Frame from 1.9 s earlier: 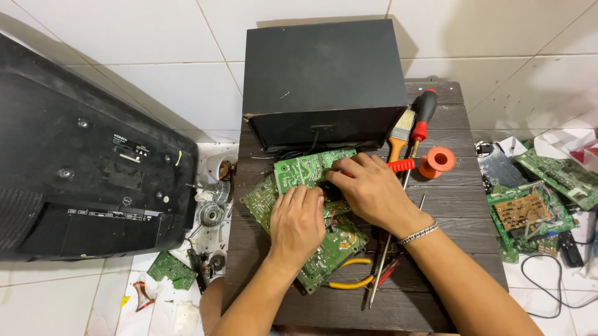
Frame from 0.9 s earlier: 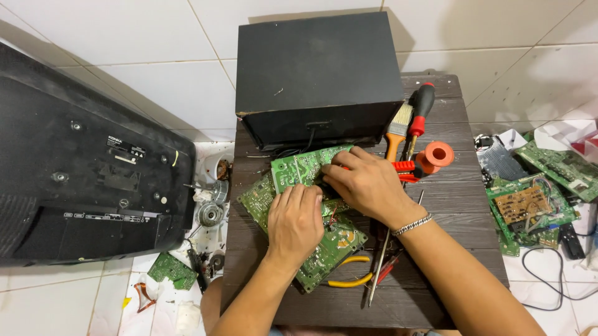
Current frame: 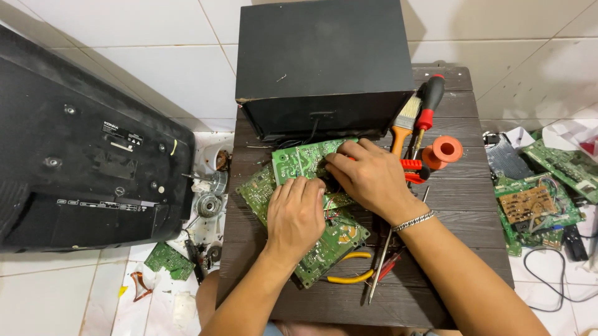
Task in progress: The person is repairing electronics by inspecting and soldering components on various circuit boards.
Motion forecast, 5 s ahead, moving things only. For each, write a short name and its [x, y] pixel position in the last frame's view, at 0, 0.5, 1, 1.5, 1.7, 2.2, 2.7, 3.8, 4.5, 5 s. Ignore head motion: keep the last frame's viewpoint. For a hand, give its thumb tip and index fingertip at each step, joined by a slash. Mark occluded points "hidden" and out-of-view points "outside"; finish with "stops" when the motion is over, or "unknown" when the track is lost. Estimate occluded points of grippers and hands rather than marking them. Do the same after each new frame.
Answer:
green circuit board with rectangular cutout: [319, 171] [320, 177] [325, 182] [330, 179] [328, 174] [302, 155] [307, 146] stops
red utility knife: [406, 165] [410, 166] [431, 196] [420, 213] [415, 221] [366, 154] [370, 138] [398, 174] [386, 169] [389, 168]
left hand: [320, 186]/[323, 186] [321, 194]/[323, 192] [325, 202]/[323, 188] [325, 199]/[319, 197] [319, 196]/[317, 195] [297, 189]/[295, 184] [301, 169]/[297, 164] [301, 164]/[299, 165] [302, 165]/[298, 166] [302, 164]/[302, 163]
right hand: [330, 162]/[331, 161] [332, 174]/[337, 172] [355, 163]/[368, 164] [362, 176]/[373, 149] [358, 174]/[370, 150] [333, 158]/[354, 128] [333, 153]/[359, 119] [317, 149]/[314, 141] [313, 155]/[305, 157] [317, 152]/[307, 153]

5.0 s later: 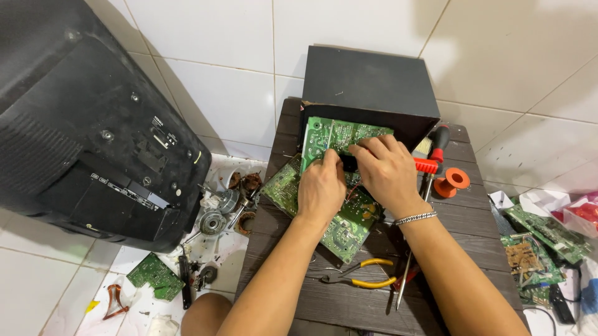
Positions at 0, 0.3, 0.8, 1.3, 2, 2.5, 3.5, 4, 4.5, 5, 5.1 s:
red utility knife: [420, 165] [419, 165] [419, 166] [418, 162] [417, 167] [416, 168] [455, 254] stops
orange solder spool: [452, 182] [452, 182] [452, 182] [452, 182] [452, 182] [452, 182] [452, 182] [452, 182] [472, 176] [457, 206] [463, 210]
orange-handled soldering iron: hidden hidden hidden hidden hidden hidden hidden [463, 253] [456, 266] [485, 281] [490, 284]
left hand: [338, 164]/[338, 164] [338, 164]/[336, 163] [335, 166]/[337, 163] [337, 165]/[337, 164] [337, 167]/[337, 164] [336, 167]/[337, 164] [361, 165]/[343, 164] [509, 177]/[482, 154] [477, 187]/[469, 165] [450, 228]/[452, 197] [466, 225]/[466, 185]
right hand: [360, 149]/[351, 149] [358, 147]/[349, 148] [359, 149]/[352, 149] [359, 152]/[353, 156] [359, 150]/[352, 152] [358, 153]/[353, 154] [492, 222]/[488, 202] [486, 282]/[461, 279] [479, 278]/[464, 277] [506, 297]/[492, 285] [513, 303]/[497, 283]

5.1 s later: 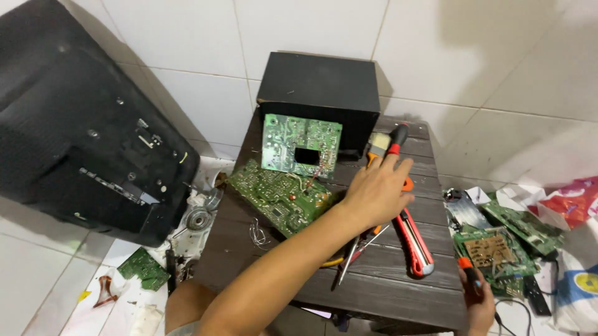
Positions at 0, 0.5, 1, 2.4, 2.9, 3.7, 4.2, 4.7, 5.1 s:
orange solder spool: [406, 185] [384, 180] [384, 180] hidden hidden hidden hidden hidden hidden
orange-handled soldering iron: [466, 267] [498, 250] [467, 179] [355, 145] stops
piece of silver solder wire: [258, 233] [258, 233] [260, 230] [283, 139] [283, 139] [288, 149] stops
left hand: [409, 198]/[408, 162] [221, 207]/[222, 190] [241, 233]/[239, 232] [276, 133]/[271, 135] [277, 133]/[271, 136] [291, 148]/[278, 149] [289, 148]/[283, 155] stops
right hand: [486, 284]/[473, 267] [515, 257]/[498, 246] [492, 200]/[487, 182] [368, 141]/[360, 135] [367, 141]/[360, 135] stops

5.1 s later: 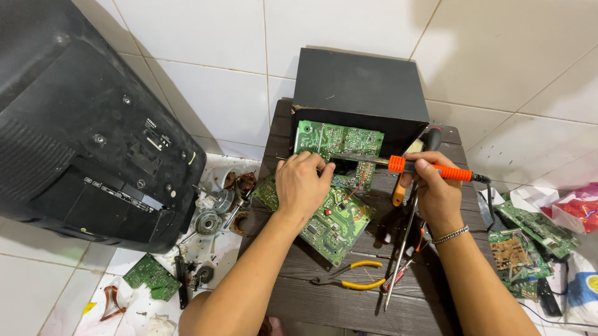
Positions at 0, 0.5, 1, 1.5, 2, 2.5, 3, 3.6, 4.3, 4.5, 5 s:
orange-handled soldering iron: [404, 165] [403, 168] [403, 168] [402, 168] [403, 168] [402, 169] [404, 169] [403, 169] [404, 169] [408, 169] [421, 161]
right hand: [420, 162]/[409, 154] [412, 168]/[408, 157] [412, 169]/[408, 159] [412, 170]/[407, 159] [412, 171]/[407, 159] [408, 176]/[407, 161] [412, 176]/[408, 161] [411, 176]/[408, 161] [414, 176]/[409, 162] [419, 174]/[415, 161] [434, 166]/[426, 153]

